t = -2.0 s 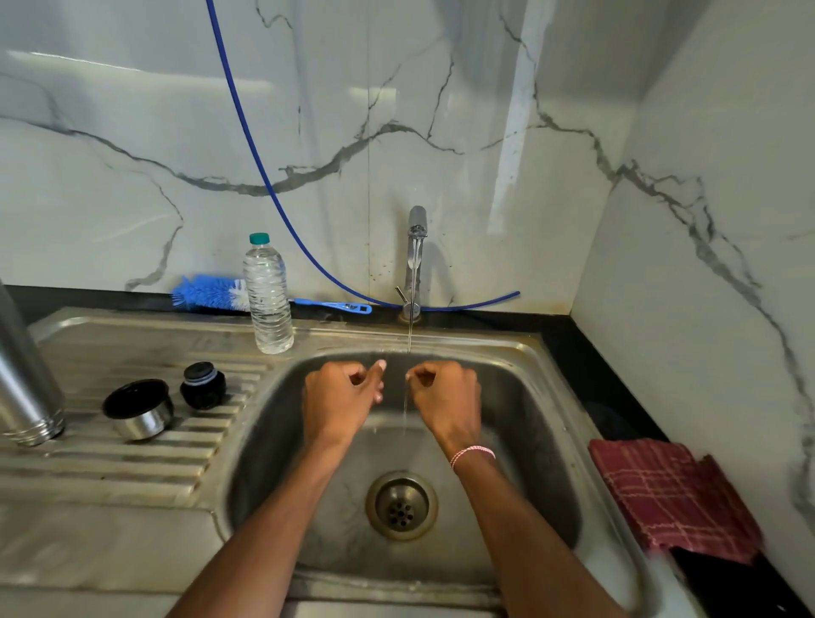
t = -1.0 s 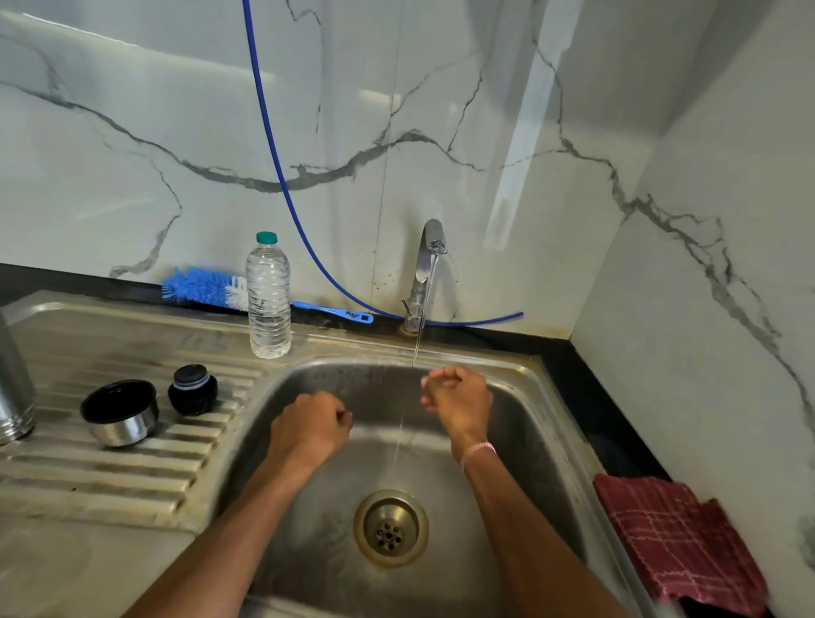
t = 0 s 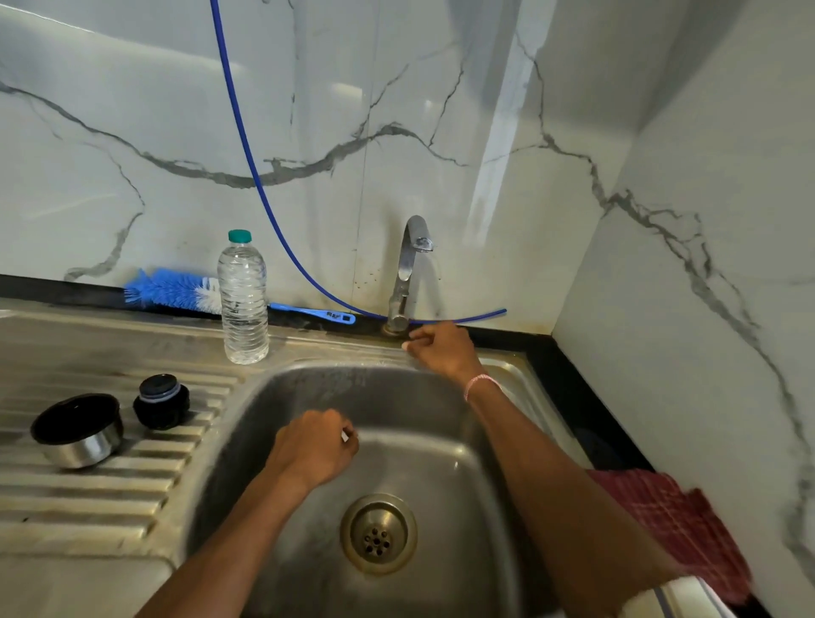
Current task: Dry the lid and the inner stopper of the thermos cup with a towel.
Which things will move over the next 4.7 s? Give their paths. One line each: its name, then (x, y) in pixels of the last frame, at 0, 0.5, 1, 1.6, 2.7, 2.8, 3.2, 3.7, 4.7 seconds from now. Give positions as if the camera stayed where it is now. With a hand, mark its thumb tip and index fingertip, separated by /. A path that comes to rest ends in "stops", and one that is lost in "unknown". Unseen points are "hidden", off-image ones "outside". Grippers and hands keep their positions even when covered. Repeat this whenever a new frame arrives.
red checkered towel: (675, 525) (608, 491) (631, 489) (358, 449) (402, 426) (402, 422) (406, 431) (417, 418) (395, 421)
black thermos stopper: (162, 401) (162, 401) (162, 401) (162, 401) (162, 401) (162, 401) (239, 385) (331, 366) hidden
left hand: (356, 430)/(354, 429) (396, 476)/(400, 480) (443, 465)/(451, 461) (352, 380)/(356, 405) (383, 401)/(373, 398) (363, 377)/(350, 386) (185, 382)/(160, 387) (320, 363)/(317, 345) (391, 402)/(389, 395)
right hand: (404, 349)/(406, 343) (582, 495)/(611, 469) (642, 433)/(630, 442) (347, 482)/(354, 419) (422, 401)/(425, 386) (426, 401)/(428, 385) (425, 403)/(429, 389) (441, 392)/(438, 387) (411, 382)/(396, 372)

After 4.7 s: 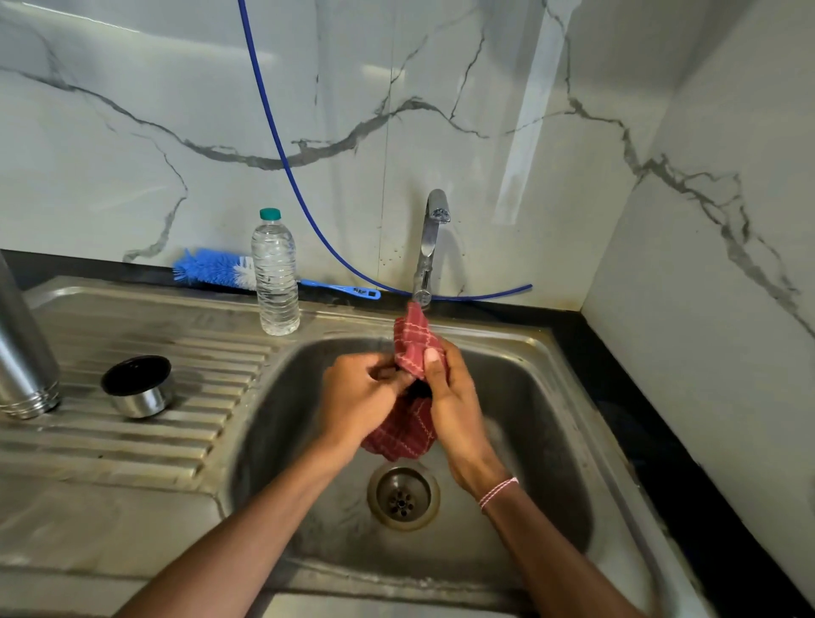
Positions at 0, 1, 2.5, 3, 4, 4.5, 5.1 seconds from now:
red checkered towel: (411, 382) (418, 412) (427, 385) (425, 401) (437, 399) (436, 360) (417, 372)
black thermos stopper: hidden (415, 382) (390, 357) (410, 362) (408, 367) (407, 367) (387, 367)
left hand: (411, 368)/(409, 362) (405, 382)/(405, 361) (403, 356)/(392, 335) (428, 376)/(404, 333) (407, 368)/(413, 343) (405, 364)/(414, 340) (425, 388)/(406, 348)
right hand: (429, 348)/(414, 339) (434, 363)/(418, 361) (443, 352)/(432, 346) (438, 363)/(429, 355) (439, 366)/(442, 350) (439, 355)/(439, 337) (420, 369)/(427, 348)

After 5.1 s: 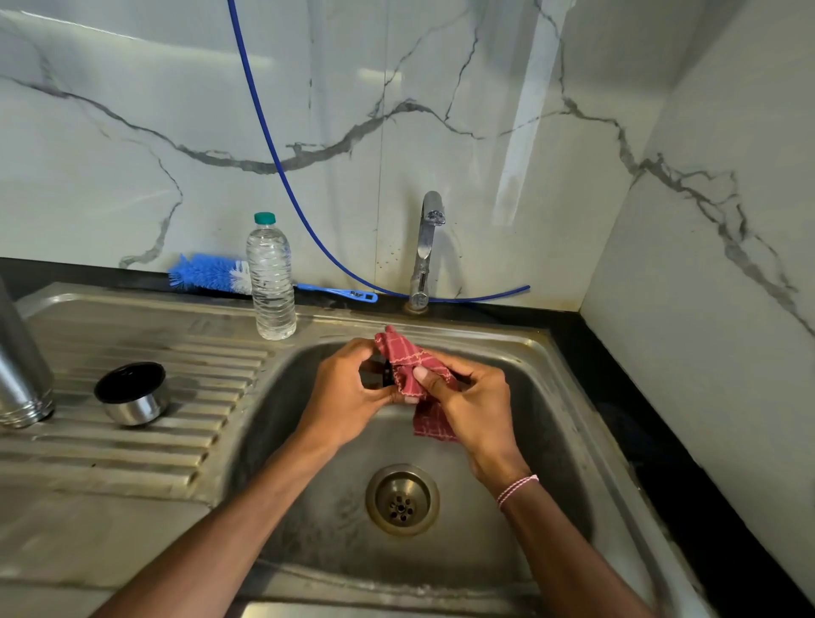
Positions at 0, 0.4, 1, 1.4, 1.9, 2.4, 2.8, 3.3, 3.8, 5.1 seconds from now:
red checkered towel: (414, 376) (443, 400) (430, 386) (426, 406) (416, 412) (405, 419) (409, 416) (411, 400) (382, 365) (411, 427)
black thermos stopper: (383, 371) (417, 378) (400, 376) (365, 354) (237, 339) (230, 356) (224, 361) stops
steel cup-shaped thermos lid: (131, 392) (131, 392) (131, 392) (131, 392) (131, 392) (131, 392) (188, 361) (270, 316) hidden (419, 391)
left hand: (421, 391)/(403, 352) (431, 405)/(416, 348) (429, 403)/(395, 362) (389, 369)/(360, 344) (257, 347)/(229, 324) (247, 361)/(215, 349) (194, 375)/(138, 365) (274, 326)/(274, 308) (388, 385)/(410, 389) (407, 393)/(415, 373)
right hand: (416, 372)/(423, 352) (444, 362)/(441, 363) (430, 362)/(429, 356) (435, 369)/(432, 365) (424, 372)/(421, 368) (412, 374)/(410, 370) (417, 373)/(413, 367) (428, 362)/(421, 358) (396, 360)/(388, 342) (438, 346)/(415, 353)

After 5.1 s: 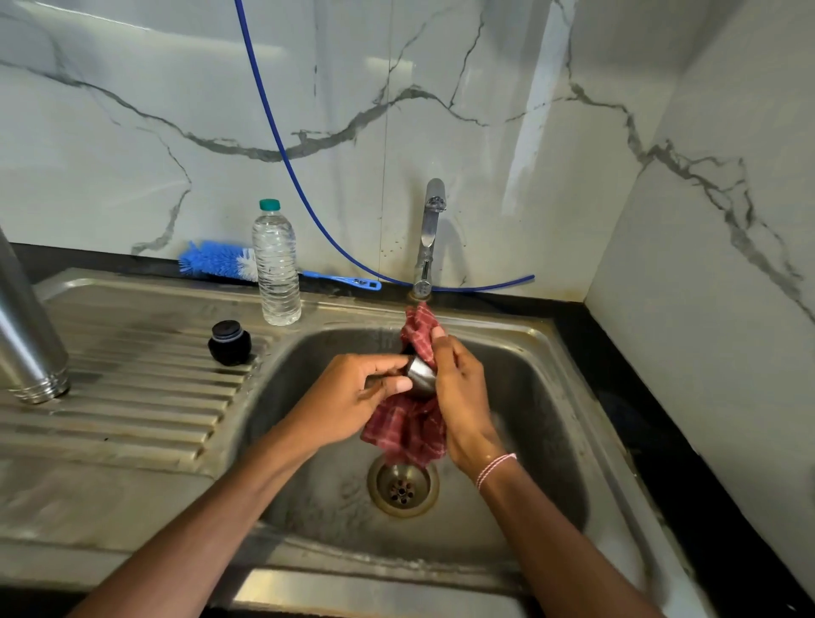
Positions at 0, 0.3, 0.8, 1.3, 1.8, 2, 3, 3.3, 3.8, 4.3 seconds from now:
red checkered towel: (410, 410) (410, 419) (412, 423) (415, 416) (405, 413) (409, 395) (412, 433) (418, 420) (492, 381) (442, 436)
steel cup-shaped thermos lid: (418, 375) (421, 372) (417, 370) (419, 377) (387, 356) (368, 346) (367, 354) (381, 356) (378, 363) (388, 361)
left hand: (406, 377)/(415, 357) (405, 392)/(419, 374) (424, 401)/(427, 370) (424, 400)/(425, 367) (350, 370)/(381, 361) (347, 367)/(365, 349) (384, 382)/(383, 328) (402, 383)/(401, 327) (373, 327)/(402, 351) (384, 383)/(395, 333)
right hand: (438, 332)/(415, 338) (434, 340)/(413, 351) (435, 337)/(414, 345) (439, 338)/(415, 351) (422, 361)/(407, 367) (437, 344)/(423, 353) (404, 386)/(377, 377) (394, 381)/(391, 362) (397, 381)/(386, 376) (409, 366)/(396, 365)

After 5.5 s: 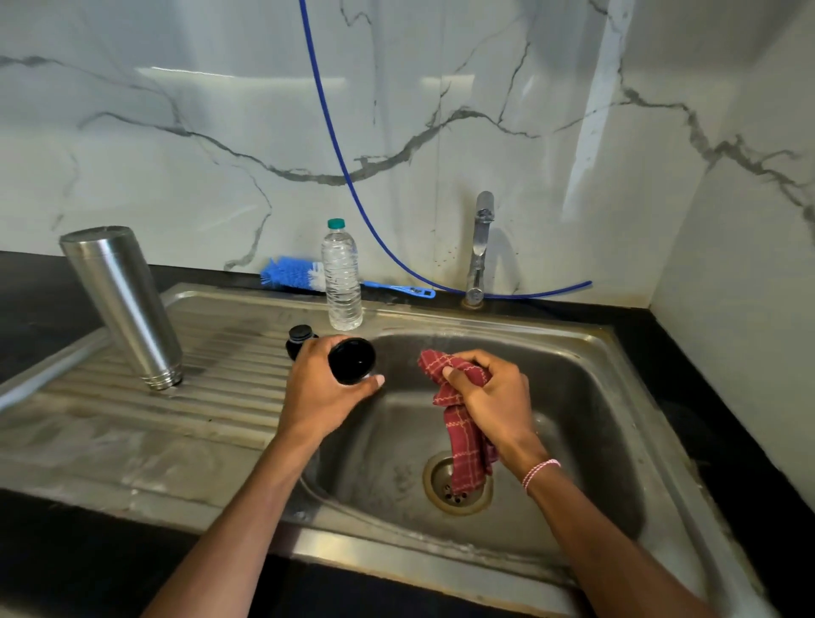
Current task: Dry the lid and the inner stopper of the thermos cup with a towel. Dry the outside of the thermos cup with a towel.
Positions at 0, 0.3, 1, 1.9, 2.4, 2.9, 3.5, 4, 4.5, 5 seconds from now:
red checkered towel: (461, 414) (457, 420) (459, 419) (467, 404) (479, 389) (495, 370) (497, 372) (502, 386) (487, 328) (524, 335)
steel cup-shaped thermos lid: (352, 361) (264, 360) (261, 369) stops
steel thermos body: (126, 307) (126, 307) (126, 307) (232, 274) (411, 337) (429, 348) (423, 344) (439, 371) (454, 390) (465, 373)
left hand: (382, 380)/(353, 345) (294, 367)/(242, 337) (190, 330)/(113, 336) (275, 292)/(240, 291) (431, 350)/(401, 326) (443, 385)/(415, 334) (441, 377)/(409, 331) (455, 399)/(434, 368) (475, 384)/(464, 368) (487, 400)/(468, 343)
right hand: (447, 369)/(447, 362) (440, 375)/(438, 368) (441, 377)/(440, 367) (487, 346)/(470, 360) (510, 343)/(487, 354) (552, 326)/(502, 328) (547, 326)/(507, 340) (544, 332)/(512, 343) (492, 325)/(530, 290) (501, 328)/(500, 332)

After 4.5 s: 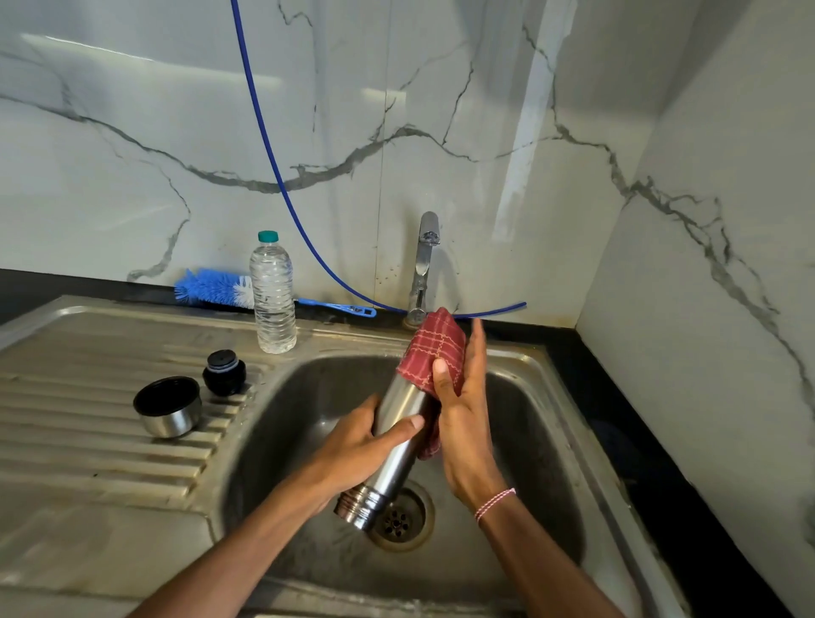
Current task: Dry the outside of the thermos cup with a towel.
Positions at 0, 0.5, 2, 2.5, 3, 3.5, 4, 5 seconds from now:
red checkered towel: (433, 357) (469, 362) (485, 358) (477, 361) (488, 365) (481, 362) (451, 369) (404, 443)
steel thermos body: (399, 427) (412, 409) (452, 388) (462, 370) (480, 369) (476, 356) (464, 348) (351, 414)
left hand: (420, 416)/(408, 397) (433, 433)/(412, 371) (423, 390)/(451, 438) (434, 415)/(435, 431) (425, 394)/(426, 433) (434, 397)/(421, 417) (401, 384)/(416, 415) (324, 359)/(320, 391)
right hand: (438, 353)/(475, 317) (447, 356)/(444, 358) (463, 358)/(449, 360) (452, 362)/(449, 363) (460, 359)/(454, 363) (447, 360)/(446, 360) (420, 370)/(422, 371) (412, 488)/(401, 419)

